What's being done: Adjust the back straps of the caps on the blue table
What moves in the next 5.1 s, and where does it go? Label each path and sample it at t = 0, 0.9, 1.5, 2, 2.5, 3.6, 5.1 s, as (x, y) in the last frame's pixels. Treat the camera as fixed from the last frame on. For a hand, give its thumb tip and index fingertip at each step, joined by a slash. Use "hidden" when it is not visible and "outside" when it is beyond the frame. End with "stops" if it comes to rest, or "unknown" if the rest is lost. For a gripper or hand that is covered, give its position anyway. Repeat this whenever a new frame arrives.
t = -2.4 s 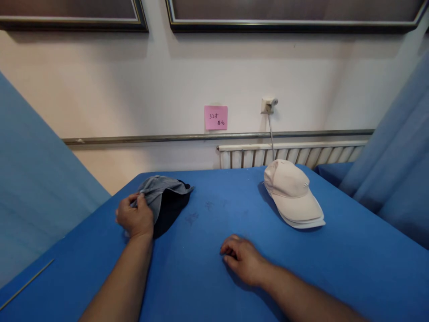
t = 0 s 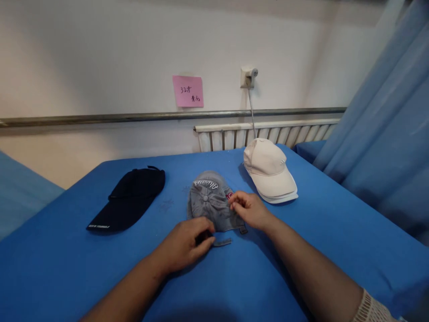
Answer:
left hand: (212, 238)/(216, 235) (195, 209)/(193, 214) (188, 202)/(186, 206) (192, 205)/(189, 209) (199, 210)/(197, 213) (198, 211)/(196, 216) (205, 213)/(203, 216)
right hand: (235, 206)/(229, 205) (248, 235)/(239, 226) (252, 231)/(239, 226) (252, 227)/(239, 226) (243, 225)/(238, 226) (232, 213)/(233, 210) (224, 217)/(225, 216)

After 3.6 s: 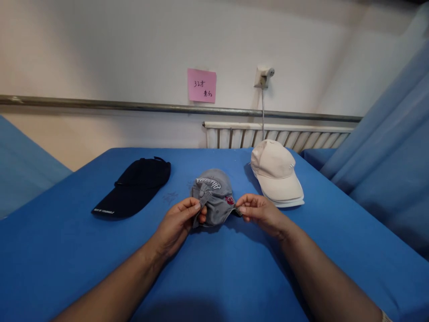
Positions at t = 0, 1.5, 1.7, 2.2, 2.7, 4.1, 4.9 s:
left hand: (204, 205)/(202, 210) (211, 209)/(208, 212) (214, 212)/(211, 214) (213, 209)/(208, 212) (213, 210)/(207, 213) (215, 213)/(209, 216) (218, 217)/(211, 220)
right hand: (238, 211)/(238, 208) (228, 215)/(229, 214) (229, 211)/(230, 211) (225, 225)/(222, 216) (224, 230)/(216, 225) (227, 233)/(227, 224) (226, 226)/(223, 221)

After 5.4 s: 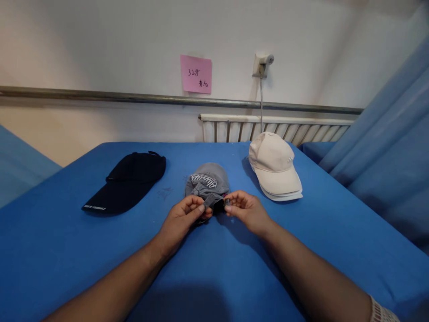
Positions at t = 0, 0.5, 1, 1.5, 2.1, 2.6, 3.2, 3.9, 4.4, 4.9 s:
left hand: (208, 205)/(204, 206) (217, 217)/(213, 215) (210, 211)/(205, 217) (209, 209)/(204, 216) (213, 215)/(206, 219) (216, 217)/(209, 221) (214, 215)/(208, 223) (212, 216)/(206, 223) (212, 212)/(207, 224) (208, 227)/(205, 226)
right hand: (223, 209)/(224, 202) (221, 217)/(218, 211) (222, 215)/(216, 204) (220, 212)/(217, 212) (223, 211)/(221, 213) (214, 224)/(213, 212) (214, 225)/(212, 216) (211, 228)/(212, 215) (212, 224)/(214, 219) (217, 219)/(218, 212)

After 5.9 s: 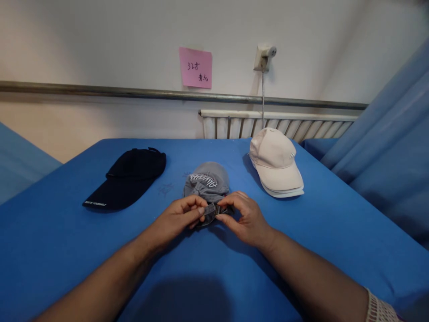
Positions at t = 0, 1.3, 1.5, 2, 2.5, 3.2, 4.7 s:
left hand: (208, 208)/(206, 211) (213, 218)/(211, 221) (214, 218)/(211, 222) (213, 217)/(213, 208) (214, 224)/(213, 221) (211, 214)/(206, 211) (209, 211)/(205, 224)
right hand: (217, 215)/(218, 209) (215, 222)/(214, 214) (214, 224)/(213, 217) (218, 216)/(214, 215) (226, 212)/(226, 208) (215, 223)/(211, 204) (218, 216)/(216, 216)

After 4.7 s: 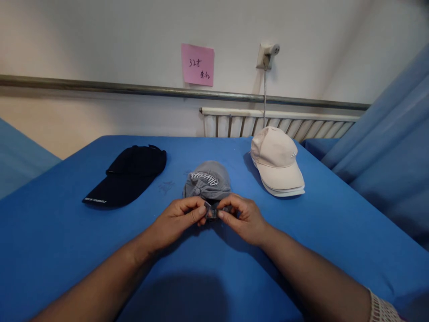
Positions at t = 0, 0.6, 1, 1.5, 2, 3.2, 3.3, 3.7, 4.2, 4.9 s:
left hand: (210, 208)/(206, 222) (210, 206)/(208, 210) (213, 212)/(208, 219) (214, 215)/(206, 223) (213, 214)/(206, 221) (213, 213)/(207, 216) (214, 213)/(207, 216) (215, 214)/(210, 217) (216, 212)/(209, 216) (218, 222)/(218, 211)
right hand: (219, 214)/(217, 214) (218, 214)/(218, 216) (219, 213)/(220, 214) (218, 215)/(218, 216) (216, 220)/(217, 215) (219, 217)/(218, 209) (219, 217)/(217, 209) (217, 220)/(214, 212) (220, 212)/(222, 202) (217, 214)/(222, 217)

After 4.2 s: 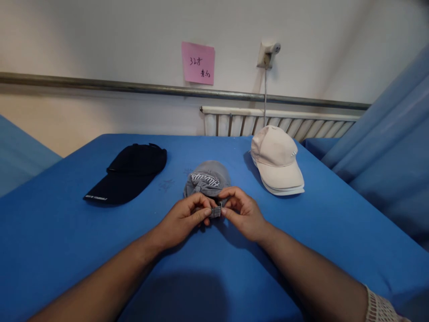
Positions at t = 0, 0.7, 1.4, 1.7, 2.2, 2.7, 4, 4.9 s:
left hand: (215, 210)/(208, 214) (218, 220)/(217, 209) (216, 219)/(213, 215) (216, 218)/(214, 208) (213, 216)/(215, 201) (212, 213)/(212, 200) (216, 220)/(214, 214) (215, 223)/(215, 219)
right hand: (220, 210)/(221, 200) (216, 212)/(221, 215) (225, 207)/(230, 210) (224, 220)/(214, 199) (217, 223)/(212, 211) (217, 224)/(213, 217) (221, 218)/(216, 213) (226, 211)/(225, 211)

